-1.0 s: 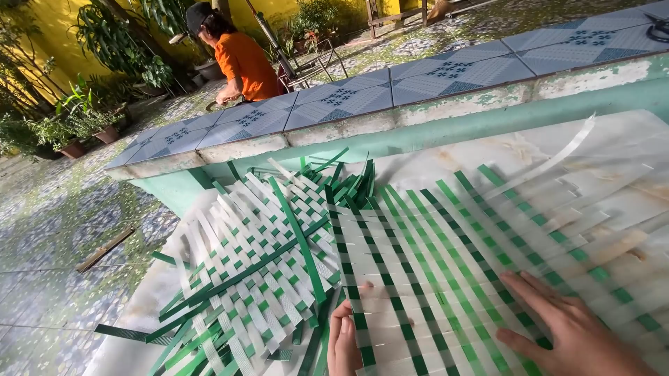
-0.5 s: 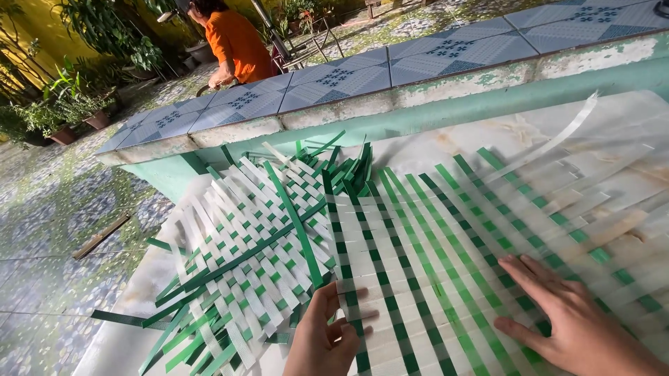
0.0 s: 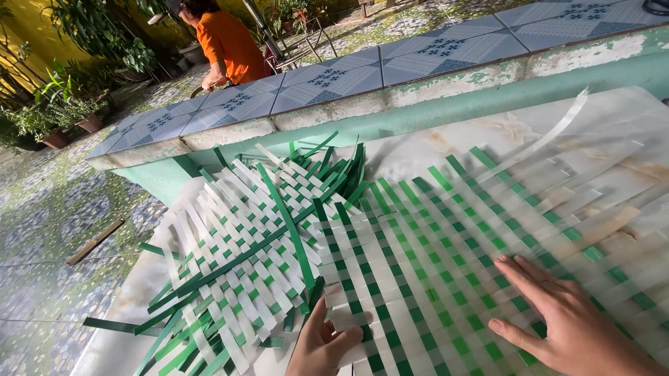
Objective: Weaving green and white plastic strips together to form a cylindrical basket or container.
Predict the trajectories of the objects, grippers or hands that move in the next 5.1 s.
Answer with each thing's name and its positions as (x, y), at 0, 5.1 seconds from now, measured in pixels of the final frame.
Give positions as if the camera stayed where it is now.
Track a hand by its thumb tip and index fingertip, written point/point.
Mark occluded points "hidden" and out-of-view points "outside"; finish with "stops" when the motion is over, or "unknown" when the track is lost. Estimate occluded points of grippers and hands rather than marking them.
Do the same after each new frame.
green and translucent white woven plastic sheet: (460, 266) (597, 230)
left hand: (364, 327)/(343, 292) (665, 236)/(641, 247)

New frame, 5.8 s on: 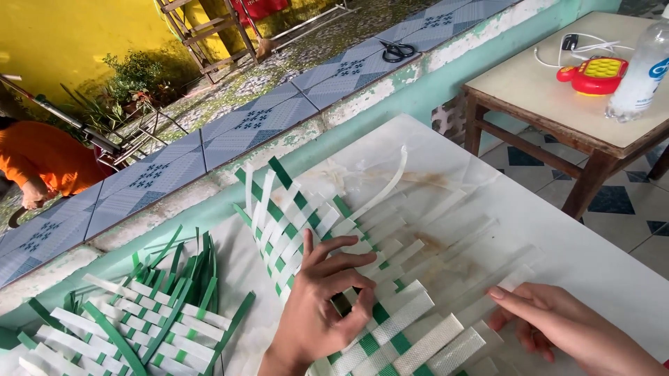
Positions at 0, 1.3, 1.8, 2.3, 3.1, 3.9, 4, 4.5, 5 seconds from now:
green and translucent white woven plastic sheet: (350, 287) (360, 284) (364, 280) (361, 279) (369, 278) (363, 273) (363, 273) (362, 274) (368, 272)
left hand: (373, 294)/(372, 300) (417, 301)/(412, 304) (416, 301)/(411, 308) (415, 299)/(407, 307) (429, 295)/(422, 297) (432, 288)/(422, 282) (431, 287)/(421, 280) (430, 292)/(419, 285) (434, 292)/(423, 288)
right hand: (490, 285)/(489, 321) (460, 330)/(471, 330) (440, 339)/(453, 342) (434, 338)/(449, 341) (453, 325)/(462, 322) (441, 322)/(455, 336) (445, 319)/(454, 331) (441, 323)/(453, 328) (451, 315)/(465, 328)

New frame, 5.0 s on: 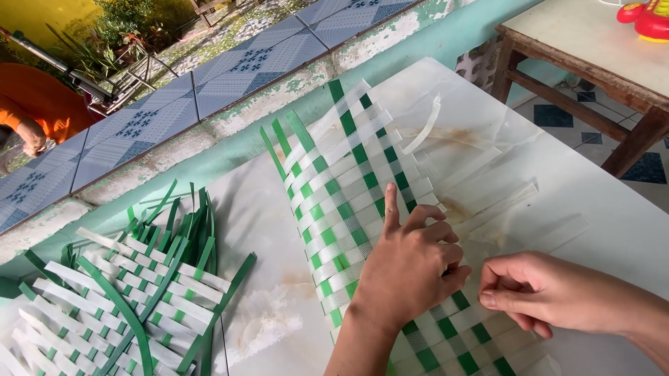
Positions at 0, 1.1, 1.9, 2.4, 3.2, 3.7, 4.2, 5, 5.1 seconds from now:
green and translucent white woven plastic sheet: (384, 243) (384, 234) (392, 242) (403, 256) (410, 234) (395, 235) (398, 234) (394, 228) (394, 227)
left hand: (466, 272)/(451, 265) (479, 267)/(462, 259) (479, 269)/(457, 262) (474, 271)/(455, 268) (466, 257)/(470, 264) (467, 260)/(457, 268) (472, 266)/(462, 268) (477, 246)/(463, 252) (476, 243)/(463, 253)
right hand: (480, 296)/(496, 312) (505, 311)/(499, 304) (500, 311)/(495, 315) (474, 289)/(526, 294) (534, 312)/(519, 293) (505, 312)/(496, 317) (516, 312)/(510, 289) (493, 299)/(498, 300) (492, 297)/(500, 308)

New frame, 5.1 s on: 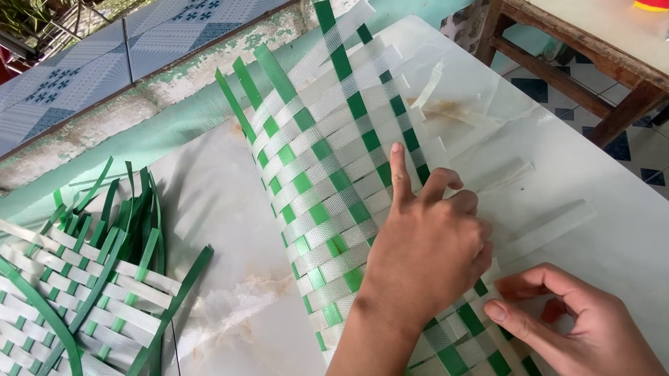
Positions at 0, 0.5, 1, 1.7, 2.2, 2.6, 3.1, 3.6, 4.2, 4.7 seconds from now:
green and translucent white woven plastic sheet: (378, 219) (379, 219) (365, 202) (374, 226) (379, 230) (381, 229) (383, 236) (377, 243) (370, 219) (362, 221)
left hand: (479, 242)/(462, 252) (487, 238)/(468, 247) (485, 184)/(481, 180) (455, 246)/(439, 201) (462, 252)/(454, 222) (464, 254)/(459, 224) (465, 260)/(461, 230) (468, 270)/(467, 242) (474, 272)/(459, 239) (470, 269)/(451, 243)
right hand: (489, 300)/(498, 311) (483, 340)/(487, 282) (492, 285)/(490, 279) (449, 355)/(480, 275) outside/(484, 280) outside/(480, 287) outside/(476, 297) outside/(477, 312) (471, 307)/(475, 216) (440, 147)/(449, 109)

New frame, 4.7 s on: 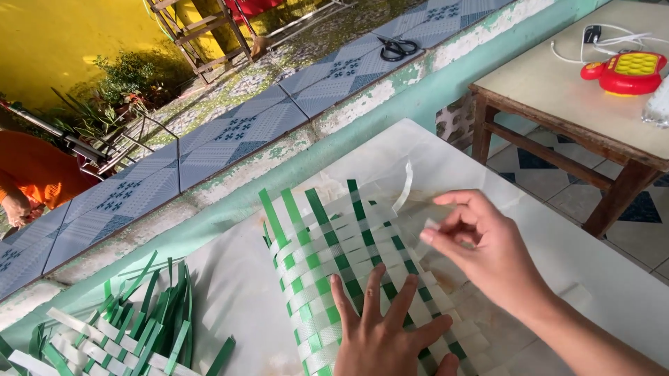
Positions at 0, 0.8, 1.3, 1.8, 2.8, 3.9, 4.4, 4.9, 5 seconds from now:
green and translucent white woven plastic sheet: (366, 308) (369, 305) (367, 307) (371, 306) (371, 298) (367, 293) (363, 295) stops
left hand: (462, 356)/(448, 328) (462, 353)/(446, 329) (463, 357)/(444, 335) (467, 358)/(450, 338) (470, 350)/(445, 325) (457, 349)/(436, 329) (453, 344)/(445, 330) (445, 346)/(444, 329) (446, 348)/(442, 331)
right hand: (427, 241)/(432, 208) (399, 255)/(408, 263) (400, 246)/(407, 255) (391, 245)/(394, 257) (428, 182)/(426, 171) (356, 215)/(358, 223) (338, 225)/(342, 231) (326, 235)/(332, 239) (330, 235)/(335, 239)

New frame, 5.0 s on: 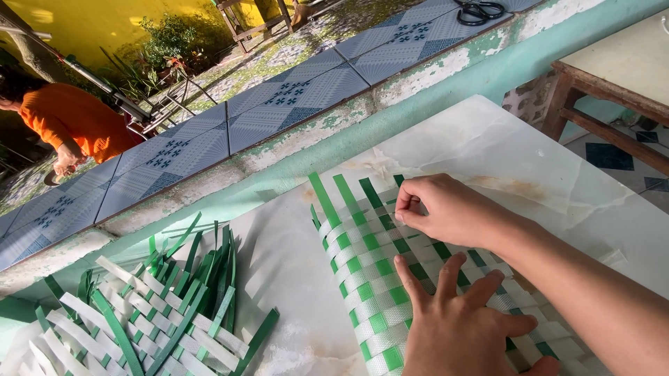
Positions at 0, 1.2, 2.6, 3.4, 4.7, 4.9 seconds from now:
green and translucent white woven plastic sheet: (435, 292) (442, 286) (440, 288) (448, 283) stops
left hand: (563, 371)/(539, 345) (566, 357)/(548, 348) (564, 356)/(549, 340) (570, 350)/(553, 341) (569, 353)/(551, 331) (572, 355)/(554, 332)
right hand: (399, 215)/(403, 220) (409, 208)/(449, 166) (411, 209)/(447, 179) (424, 173)/(415, 138) (363, 202)/(359, 202) (417, 152)/(396, 152)

